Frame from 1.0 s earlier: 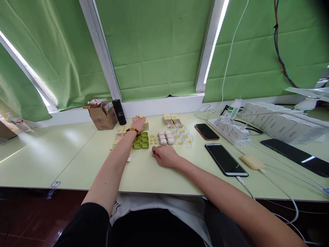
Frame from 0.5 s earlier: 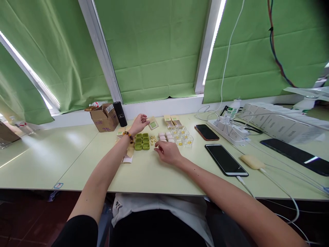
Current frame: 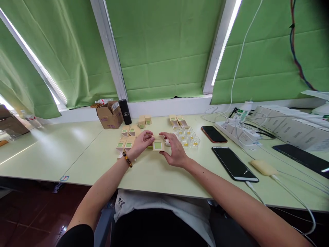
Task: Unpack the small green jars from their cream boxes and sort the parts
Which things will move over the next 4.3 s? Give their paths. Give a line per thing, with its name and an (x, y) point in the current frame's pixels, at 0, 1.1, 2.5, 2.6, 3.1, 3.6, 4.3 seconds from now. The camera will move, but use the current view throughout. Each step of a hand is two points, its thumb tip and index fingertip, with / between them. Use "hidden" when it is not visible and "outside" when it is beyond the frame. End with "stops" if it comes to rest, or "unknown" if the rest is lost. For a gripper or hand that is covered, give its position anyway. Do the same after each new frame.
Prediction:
cream box with green label: (158, 144) (156, 137) (159, 141) (159, 141) (158, 141) (159, 140) (156, 139)
left hand: (155, 137)/(152, 135) (158, 143)/(153, 132) (157, 147)/(160, 139) (157, 147)/(160, 139) (156, 147)/(157, 136) (155, 146)/(158, 137) (153, 144)/(154, 131)
right hand: (161, 151)/(161, 134) (165, 145)/(166, 131) (163, 145)/(162, 133) (164, 146)/(163, 133) (167, 141)/(167, 131) (175, 136)/(173, 127) (167, 143)/(162, 142)

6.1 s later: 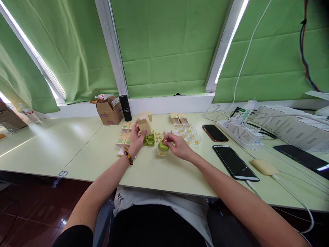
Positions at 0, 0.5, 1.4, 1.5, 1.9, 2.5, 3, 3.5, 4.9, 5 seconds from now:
cream box with green label: (143, 127) (149, 127) (164, 130) (164, 130) (162, 130) (161, 131) (163, 131) (163, 131) (159, 135) (159, 138)
green jar lid with loop: (163, 146) (162, 152) stops
left hand: (146, 129)/(139, 120) (144, 128)/(148, 125) (155, 140)/(157, 129) (156, 140)/(157, 129) (158, 141)/(157, 130) (158, 142)/(155, 131) (157, 146)/(156, 131) (156, 140)/(159, 132) (152, 137)/(150, 136) (151, 138)/(151, 138)
right hand: (164, 142)/(166, 143) (162, 148)/(162, 148) (165, 135)/(164, 132) (166, 135)/(164, 132) (164, 136)/(165, 133) (162, 138)/(164, 133) (165, 135)/(164, 133) (165, 134)/(165, 132) (164, 139)/(167, 131) (164, 139)/(167, 132)

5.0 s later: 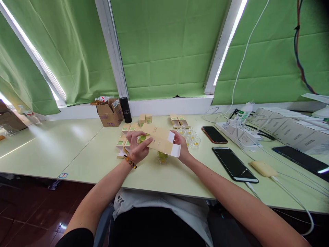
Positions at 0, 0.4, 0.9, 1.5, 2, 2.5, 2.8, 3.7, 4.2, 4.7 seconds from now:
cream box with green label: (159, 140) (161, 142) (163, 129) (161, 117) (164, 119) (167, 120) stops
green jar lid with loop: (162, 155) (162, 155) (162, 155) (162, 155) (162, 155) (162, 155) (162, 155) (163, 151) (158, 139) (160, 139)
clear plastic jar body: (162, 161) (162, 161) (162, 161) (162, 161) (162, 161) (162, 161) (162, 161) (163, 157) (162, 142) (162, 143)
left hand: (151, 140)/(151, 140) (151, 142)/(156, 143) (158, 135)/(155, 140) (160, 116)/(158, 121) unknown
right hand: (164, 140)/(167, 133) (164, 141)/(166, 134) (168, 134)/(168, 134) (169, 134)/(169, 138) (169, 134)/(169, 138) (167, 136)/(167, 139) (169, 135)/(168, 138) (169, 137)/(169, 138) (165, 140)/(163, 138) (163, 143)/(167, 134)

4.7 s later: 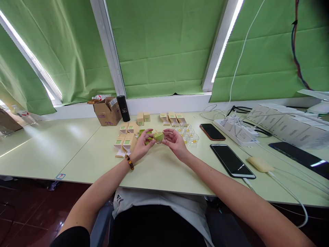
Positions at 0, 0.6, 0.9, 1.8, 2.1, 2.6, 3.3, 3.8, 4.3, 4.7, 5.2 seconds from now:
green jar lid with loop: (158, 137) (153, 141) (154, 141) (159, 148) (158, 151) (160, 150) (145, 134) stops
clear plastic jar body: (160, 141) (158, 143) (159, 141) (159, 152) (158, 156) (160, 157) (159, 144) (166, 135) (193, 140) (194, 146) (195, 146)
pale pink sponge: hidden (158, 142) hidden hidden hidden hidden (150, 135) stops
left hand: (157, 140)/(153, 131) (155, 149)/(156, 136) (159, 147)/(156, 136) (160, 144)/(159, 142) (159, 145)/(158, 147) (161, 151)/(160, 150) (143, 129)/(143, 133) (144, 129)/(143, 134) (145, 129)/(143, 134) (145, 129)/(144, 134) (148, 131)/(146, 135)
right hand: (162, 141)/(165, 132) (164, 143)/(164, 135) (164, 142)/(164, 134) (158, 142)/(159, 143) (156, 148)/(158, 148) (157, 158)/(158, 150) (160, 149)/(158, 139) (171, 132)/(172, 134) (197, 142)/(195, 144) (201, 148)/(197, 150) (178, 143)/(177, 135)

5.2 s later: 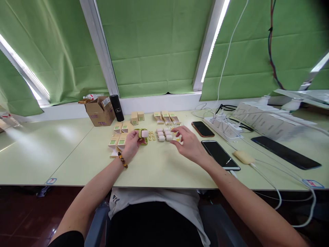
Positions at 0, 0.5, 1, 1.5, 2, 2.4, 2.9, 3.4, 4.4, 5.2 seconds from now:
green jar lid with loop: (141, 134) (144, 136) (156, 133) (153, 133) (149, 132) (152, 132) (148, 135) stops
pale pink sponge: (145, 134) (146, 135) (155, 129) (153, 130) (151, 132) (149, 133) (151, 135) stops
left hand: (142, 130)/(140, 134) (146, 134)/(145, 135) (146, 133)/(149, 123) (149, 140)/(151, 133) (151, 137)/(146, 130) (149, 137)/(150, 131) (151, 138)/(152, 131) (153, 139)/(152, 130) (149, 137)/(151, 130) (147, 135)/(151, 133)
right hand: (171, 141)/(170, 133) (145, 141)/(146, 131) (153, 135)/(157, 128) (150, 138)/(154, 128) (151, 138)/(154, 128) (152, 137)/(152, 128) (153, 135)/(150, 130) (156, 132)/(151, 130) (153, 138)/(149, 132) (152, 137)/(148, 132)

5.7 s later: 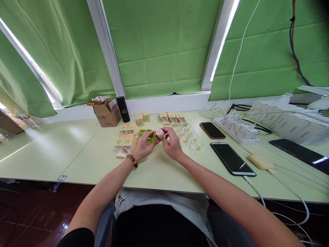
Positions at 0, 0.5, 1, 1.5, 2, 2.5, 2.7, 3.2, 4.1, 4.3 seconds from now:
green jar lid with loop: (154, 136) (153, 133) (150, 132) (151, 132) (151, 132) (152, 132) (152, 132) (152, 130) (160, 136) (160, 137)
pale pink sponge: (160, 134) (168, 127) (166, 129) (174, 136) (176, 145) (176, 145) (176, 145) hidden hidden hidden
left hand: (158, 140)/(156, 133) (154, 138)/(151, 129) (151, 136)/(148, 127) (151, 136)/(148, 128) (152, 137)/(149, 128) (152, 137)/(150, 128) (153, 137)/(150, 128) (150, 131)/(154, 132) (155, 138)/(155, 132) (156, 138)/(157, 135)
right hand: (160, 134)/(160, 131) (172, 124)/(166, 128) (164, 134)/(164, 124) (180, 138)/(173, 134) (182, 145)/(177, 143) (185, 141)/(179, 136) (182, 137)/(177, 133) (158, 138)/(158, 127) (158, 141)/(158, 132) (158, 141)/(158, 132)

